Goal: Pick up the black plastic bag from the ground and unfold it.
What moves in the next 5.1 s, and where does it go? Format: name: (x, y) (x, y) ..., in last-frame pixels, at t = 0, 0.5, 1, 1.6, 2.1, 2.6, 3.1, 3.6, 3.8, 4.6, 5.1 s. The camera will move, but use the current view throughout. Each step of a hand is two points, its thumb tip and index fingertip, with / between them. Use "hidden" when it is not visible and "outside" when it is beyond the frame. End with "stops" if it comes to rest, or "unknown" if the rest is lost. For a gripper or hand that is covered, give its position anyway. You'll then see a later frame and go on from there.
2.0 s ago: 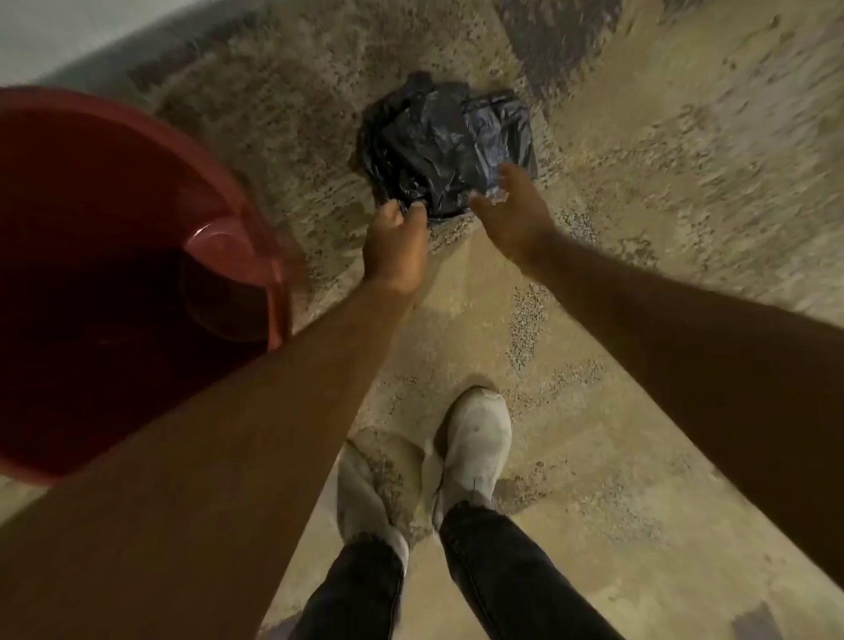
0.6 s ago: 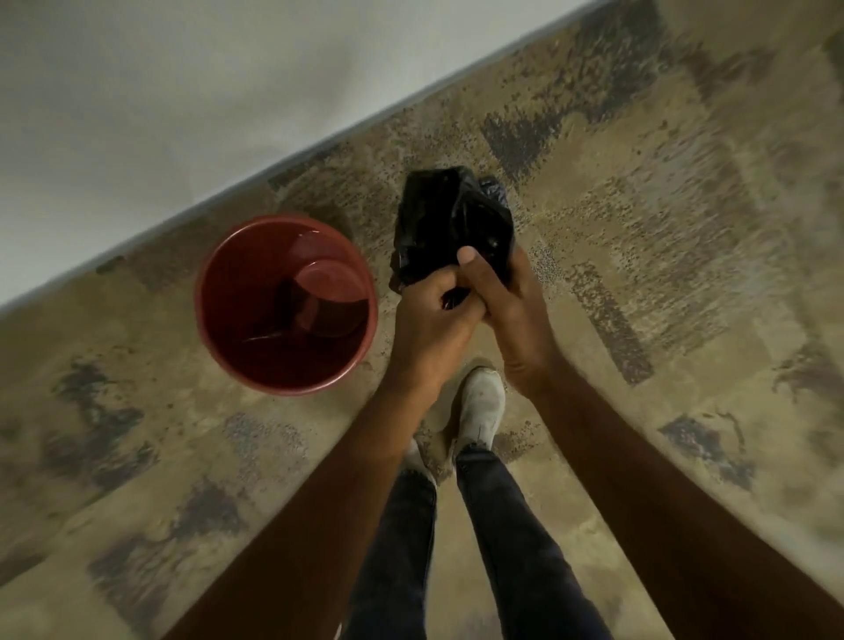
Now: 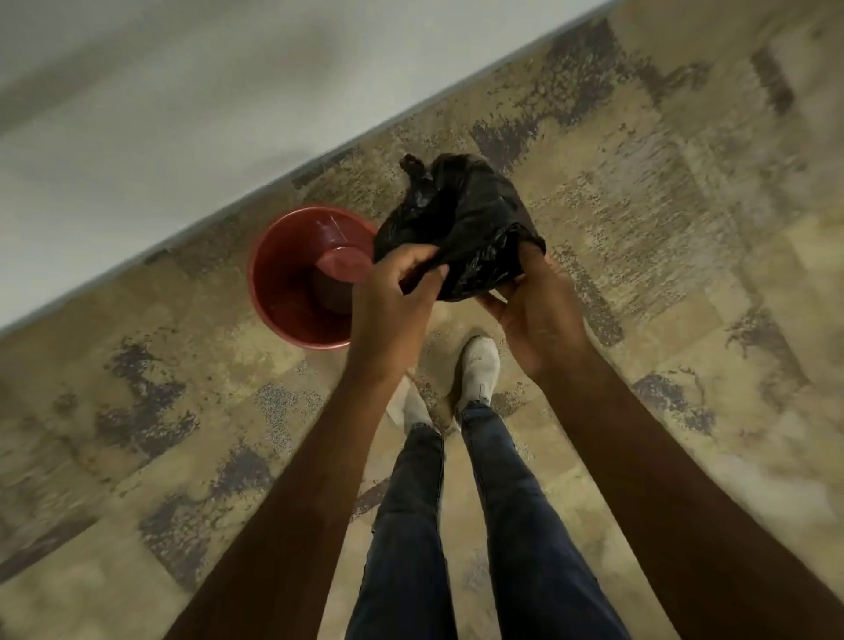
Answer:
black plastic bag: (459, 227) (450, 311) (474, 287) (469, 254) (489, 263) (477, 275) (472, 287) (479, 301) (475, 324) (472, 293) (476, 251)
left hand: (439, 267)/(437, 246) (361, 222)/(377, 218) (381, 213)/(405, 220) (437, 240)/(456, 228) (333, 192)/(350, 196) (403, 208)/(426, 205) (429, 221)/(436, 196) (407, 245)/(394, 223) (411, 238)/(368, 216) (430, 282)/(437, 282) (449, 305)/(477, 286)
right hand: (512, 241)/(491, 233) (527, 262)/(516, 257) (614, 228)/(603, 202) (488, 267)/(487, 257) (629, 283)/(624, 271) (579, 327)/(612, 313) (470, 353)/(476, 332) (524, 297)/(522, 319) (537, 296)/(522, 309) (576, 282)/(590, 264) (480, 291)/(487, 293)

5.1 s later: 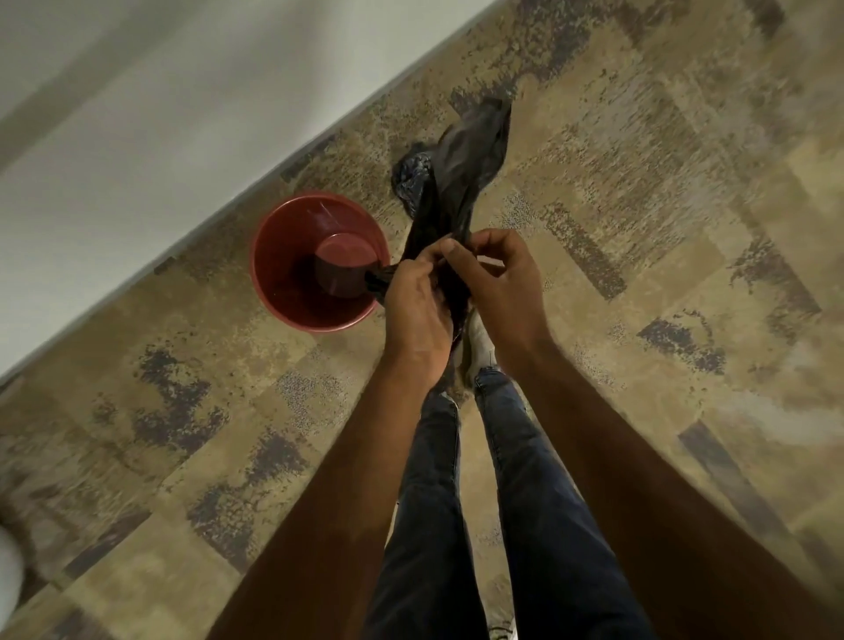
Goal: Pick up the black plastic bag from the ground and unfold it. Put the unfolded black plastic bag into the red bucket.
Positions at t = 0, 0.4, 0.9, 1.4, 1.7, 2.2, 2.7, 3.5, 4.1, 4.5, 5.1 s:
black plastic bag: (448, 211) (449, 210) (458, 221) (474, 217) (481, 249) (483, 234) (508, 215) outside (529, 319) (539, 191) (445, 212)
left hand: (432, 266)/(457, 246) (458, 247)/(447, 231) (465, 238)/(469, 242) (386, 231)/(393, 220) (349, 205)/(370, 200) (356, 161)/(378, 152) (402, 127)/(424, 128) outside (434, 305)/(427, 301) (371, 87)/(389, 111) (341, 322)/(350, 307)
right hand: (457, 249)/(465, 250) (480, 243)/(458, 245) (484, 250)/(485, 248) (566, 245)/(551, 227) (621, 223)/(592, 226) (545, 285)/(588, 220) (615, 267)/(609, 251) outside (621, 318)/(615, 317) (695, 121)/(686, 109) (564, 220)/(546, 227)

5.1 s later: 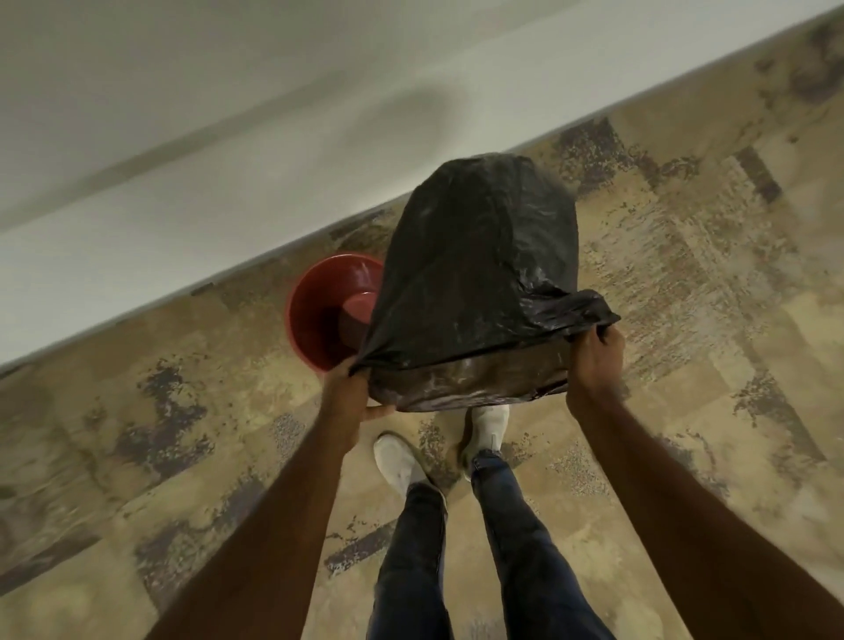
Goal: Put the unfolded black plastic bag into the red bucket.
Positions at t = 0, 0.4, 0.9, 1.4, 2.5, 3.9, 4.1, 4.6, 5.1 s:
black plastic bag: (477, 290) (387, 345) (311, 344) (316, 338) (348, 321) (357, 326) (358, 327) (348, 320) (345, 311)
left hand: (363, 370)/(374, 358) (317, 393)/(324, 388) (225, 379)/(251, 384) (214, 375)/(234, 368) (276, 347)/(287, 349) (285, 341)/(316, 342) (290, 344)/(319, 342) (284, 322)/(291, 323) (282, 299)/(279, 301)
right hand: (582, 316)/(565, 320) (457, 305)/(439, 315) (372, 280)/(356, 296) (393, 287)/(378, 287) (397, 282)/(396, 289) (408, 291)/(408, 300) (408, 293)/(407, 299) (394, 261)/(390, 267) (368, 244)/(368, 248)

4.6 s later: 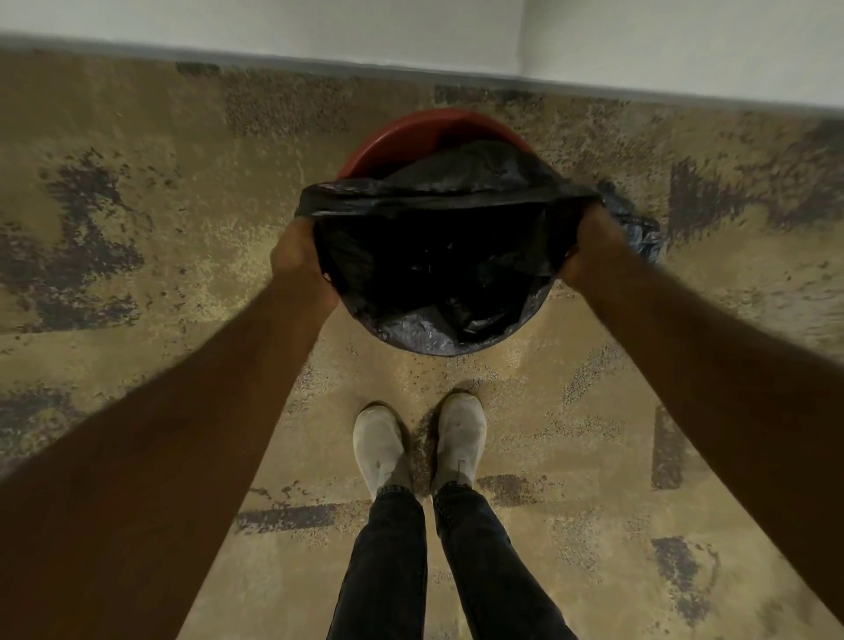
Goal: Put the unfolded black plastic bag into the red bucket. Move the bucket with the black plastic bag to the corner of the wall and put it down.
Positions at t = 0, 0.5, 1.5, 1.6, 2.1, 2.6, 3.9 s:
black plastic bag: (442, 251) (445, 235) (441, 235) (439, 235) (435, 230) (436, 231) (98, 243)
red bucket: (439, 218) (439, 218) (439, 218) (439, 218) (439, 218) (431, 253) hidden
left hand: (340, 203)/(347, 209) (348, 154)/(344, 158) (335, 232)/(345, 231) (325, 254)/(336, 245) (387, 261)/(369, 213) (365, 287)/(302, 254) outside
right hand: (568, 191)/(545, 196) (543, 135)/(542, 143) (548, 231)/(527, 244) (551, 259)/(531, 262) (488, 262)/(499, 225) (500, 291)/(538, 242) (229, 406)/(270, 343)

